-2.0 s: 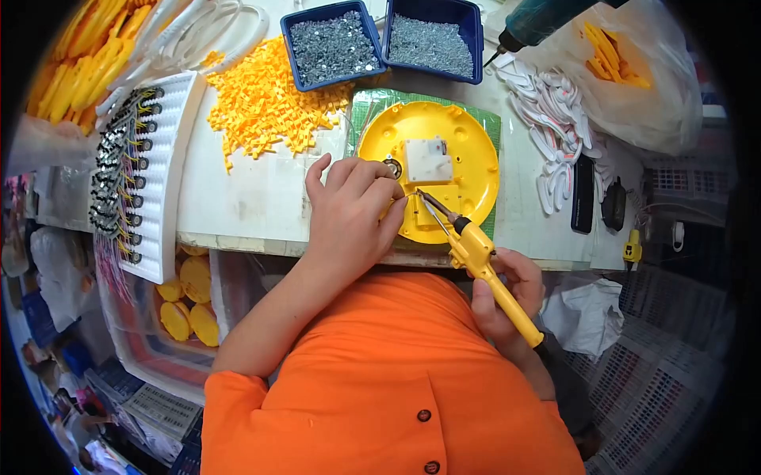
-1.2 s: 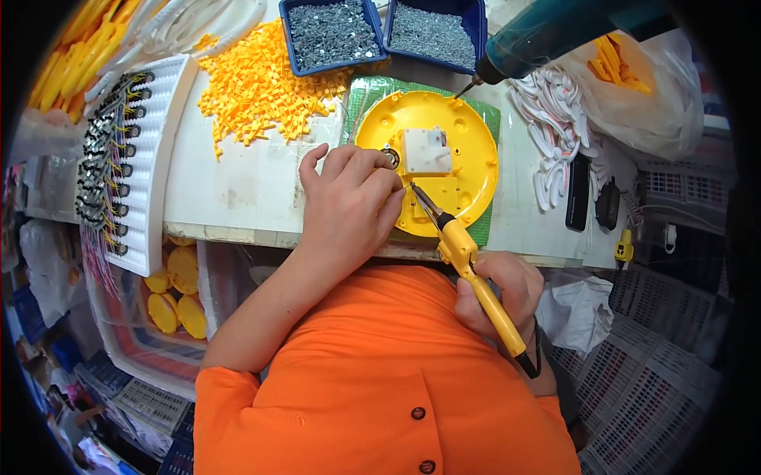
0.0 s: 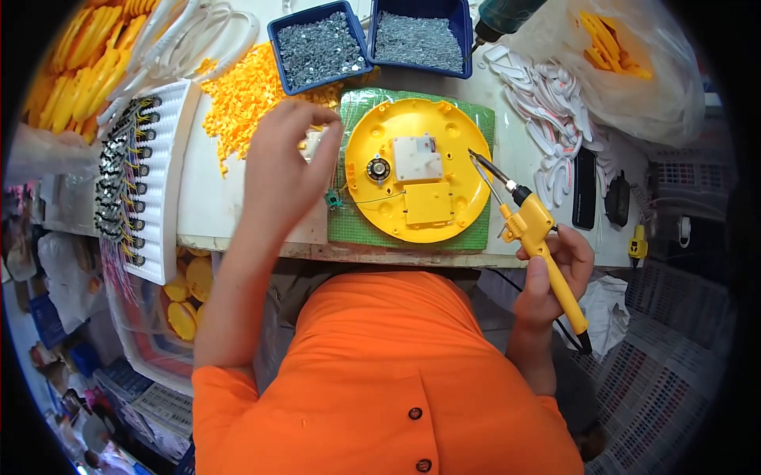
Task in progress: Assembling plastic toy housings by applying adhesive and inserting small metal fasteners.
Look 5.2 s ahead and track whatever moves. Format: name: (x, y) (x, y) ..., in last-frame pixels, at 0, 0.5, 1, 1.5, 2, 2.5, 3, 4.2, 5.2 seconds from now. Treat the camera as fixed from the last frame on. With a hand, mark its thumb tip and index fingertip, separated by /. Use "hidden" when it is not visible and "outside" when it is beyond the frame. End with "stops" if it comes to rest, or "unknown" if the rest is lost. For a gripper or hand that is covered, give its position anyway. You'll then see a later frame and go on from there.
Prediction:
yellow soldering iron: (533, 232) (531, 231) (527, 227) (523, 231) (498, 282) (497, 281) (495, 281) (514, 269) (501, 159)
left hand: (345, 134)/(333, 124) (336, 126)/(329, 149) (317, 161)/(313, 180) (324, 138)/(312, 122) (390, 177)/(399, 165) (422, 219)/(429, 212) (428, 216)/(430, 210) (430, 217)/(431, 211) (312, 191)/(317, 181)
right hand: (534, 261)/(561, 224) (533, 259)/(556, 222) (528, 254)/(552, 215) (523, 259)/(548, 220) (492, 306)/(518, 281) (491, 301)/(518, 282) (489, 303)/(516, 275) (507, 294)/(539, 266) (483, 177)/(494, 142)

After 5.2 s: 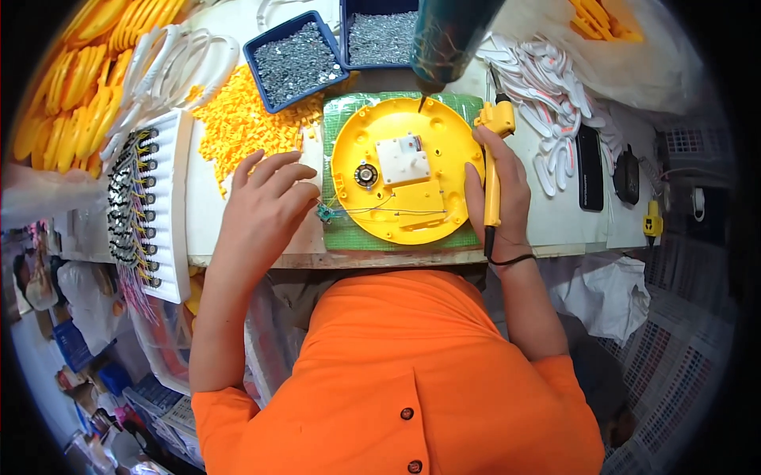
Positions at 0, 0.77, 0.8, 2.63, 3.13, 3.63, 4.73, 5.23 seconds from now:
yellow soldering iron: (493, 148) (499, 155) (498, 153) (506, 192) (516, 186) (506, 187) (499, 190) (601, 199)
left hand: (306, 202)/(310, 192) (401, 197)/(404, 182) (409, 200)/(412, 185) (399, 172)/(390, 169) (398, 172)/(388, 169) (395, 171)/(390, 165) (398, 166)/(392, 162) (395, 163)/(387, 162)
right hand: (478, 169)/(484, 132) (469, 205)/(485, 171) (466, 205)/(483, 170) (518, 221)/(509, 194) (528, 218)/(518, 189) (515, 224)/(507, 189) (511, 227)/(502, 192) (605, 230)/(608, 196)

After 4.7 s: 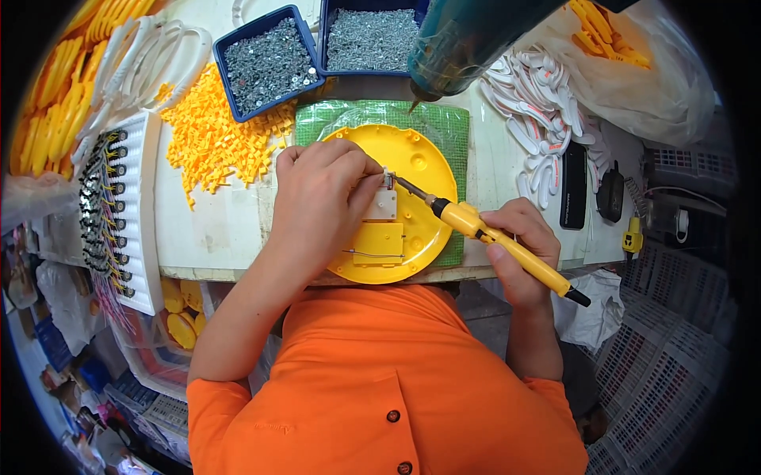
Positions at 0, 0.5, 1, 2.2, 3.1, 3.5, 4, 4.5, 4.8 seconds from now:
yellow soldering iron: (483, 230) (589, 232) (645, 263) (647, 239) stops
small green circuit board with wires: hidden hidden hidden hidden (299, 219) (301, 221) (310, 215) (317, 208) (323, 204)
left hand: (375, 181)/(369, 177) (372, 178)/(363, 177) (351, 173)/(345, 174) (223, 201)/(218, 196) (289, 216)/(291, 210) (297, 219)/(296, 218) (303, 226)/(303, 207) (314, 208)/(307, 197) (311, 203)/(311, 201)
right hand: (490, 252)/(484, 216) (587, 257)/(593, 223) (644, 267)/(646, 257) (307, 244)/(284, 226) (310, 234)/(279, 187) (307, 228)/(268, 184) (321, 226)/(292, 151) (331, 221)/(295, 176) (330, 220)/(320, 191)

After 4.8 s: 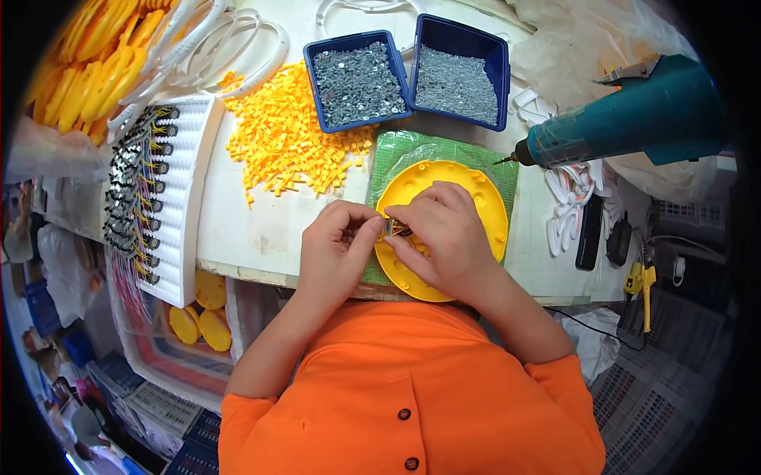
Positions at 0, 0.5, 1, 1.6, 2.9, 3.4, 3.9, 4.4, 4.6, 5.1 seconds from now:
yellow round base housing with motor and speaker: (441, 230) (441, 230) (440, 235) (434, 229) (441, 232) (429, 230) (424, 227) (445, 244) stops
yellow round cover with center hole: hidden hidden hidden hidden hidden hidden hidden (576, 307) (432, 263) (267, 237)
left hand: (375, 223)/(373, 221) (374, 224)/(373, 210) (378, 234)/(401, 219) (373, 237)/(390, 216) (401, 244)/(403, 213) (379, 240)/(386, 214) (381, 239)/(381, 212) (391, 248)/(406, 201) (320, 238)/(360, 197) (205, 264)/(224, 227)
right hand: (394, 241)/(393, 214) (390, 242)/(386, 217) (417, 190)/(405, 166) (510, 159)/(504, 144) (463, 178)/(456, 161) (606, 101)/(608, 100) (644, 111)/(641, 105) (651, 348)/(633, 317) (504, 362)/(526, 323) (299, 58)/(305, 44)

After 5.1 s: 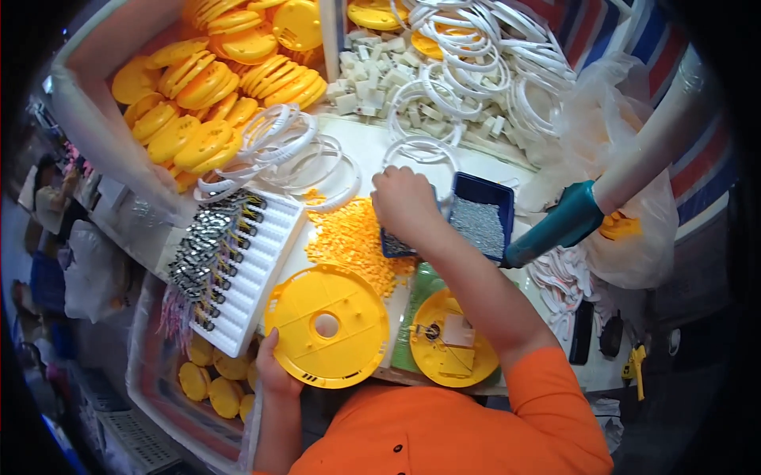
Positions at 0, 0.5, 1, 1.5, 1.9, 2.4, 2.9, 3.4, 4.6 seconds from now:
yellow round cover with center hole: (327, 325) (332, 332) (311, 318) (332, 308) (371, 322) (400, 338) (405, 336) (398, 289) (511, 342)
white plastic ring: hidden hidden hidden (337, 308) (403, 339) (411, 344) (406, 336) (398, 289) (496, 351)
left hand: (272, 330)/(291, 308) (282, 337)/(299, 319) (238, 321)/(275, 295) (285, 322)/(287, 290) (273, 315)/(325, 288) (308, 333)/(349, 297) (346, 333)/(353, 287) (326, 287)/(343, 273) (402, 304)/(403, 286)
right hand: (377, 196)/(382, 186) (403, 175)/(408, 171) (350, 229)/(337, 228) (425, 336)/(424, 305) (462, 297)/(454, 277) (459, 304)/(455, 287) (459, 318)/(452, 301) (421, 356)/(419, 325) (505, 354)/(499, 347)

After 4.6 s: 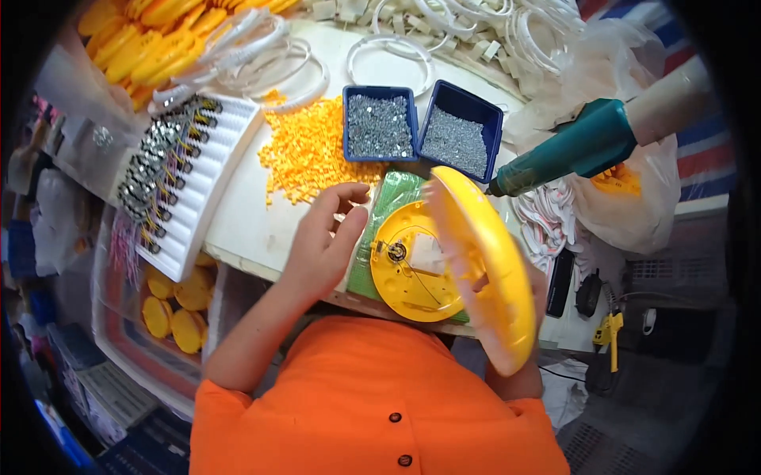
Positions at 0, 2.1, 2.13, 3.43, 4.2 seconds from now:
yellow round base housing with motor and speaker: (426, 261) (429, 295) (428, 297) (433, 247) (433, 247)
yellow round cover with center hole: (487, 268) (435, 249) (434, 252) hidden hidden
left hand: (359, 212)/(361, 192) (390, 283)/(392, 232) (392, 283)/(394, 234) (439, 173)/(446, 154) (446, 163)/(445, 158)
right hand: (479, 282)/(473, 273) (488, 274)/(465, 249) (488, 277)/(464, 251) (464, 148)/(467, 146) (463, 253)/(466, 246)

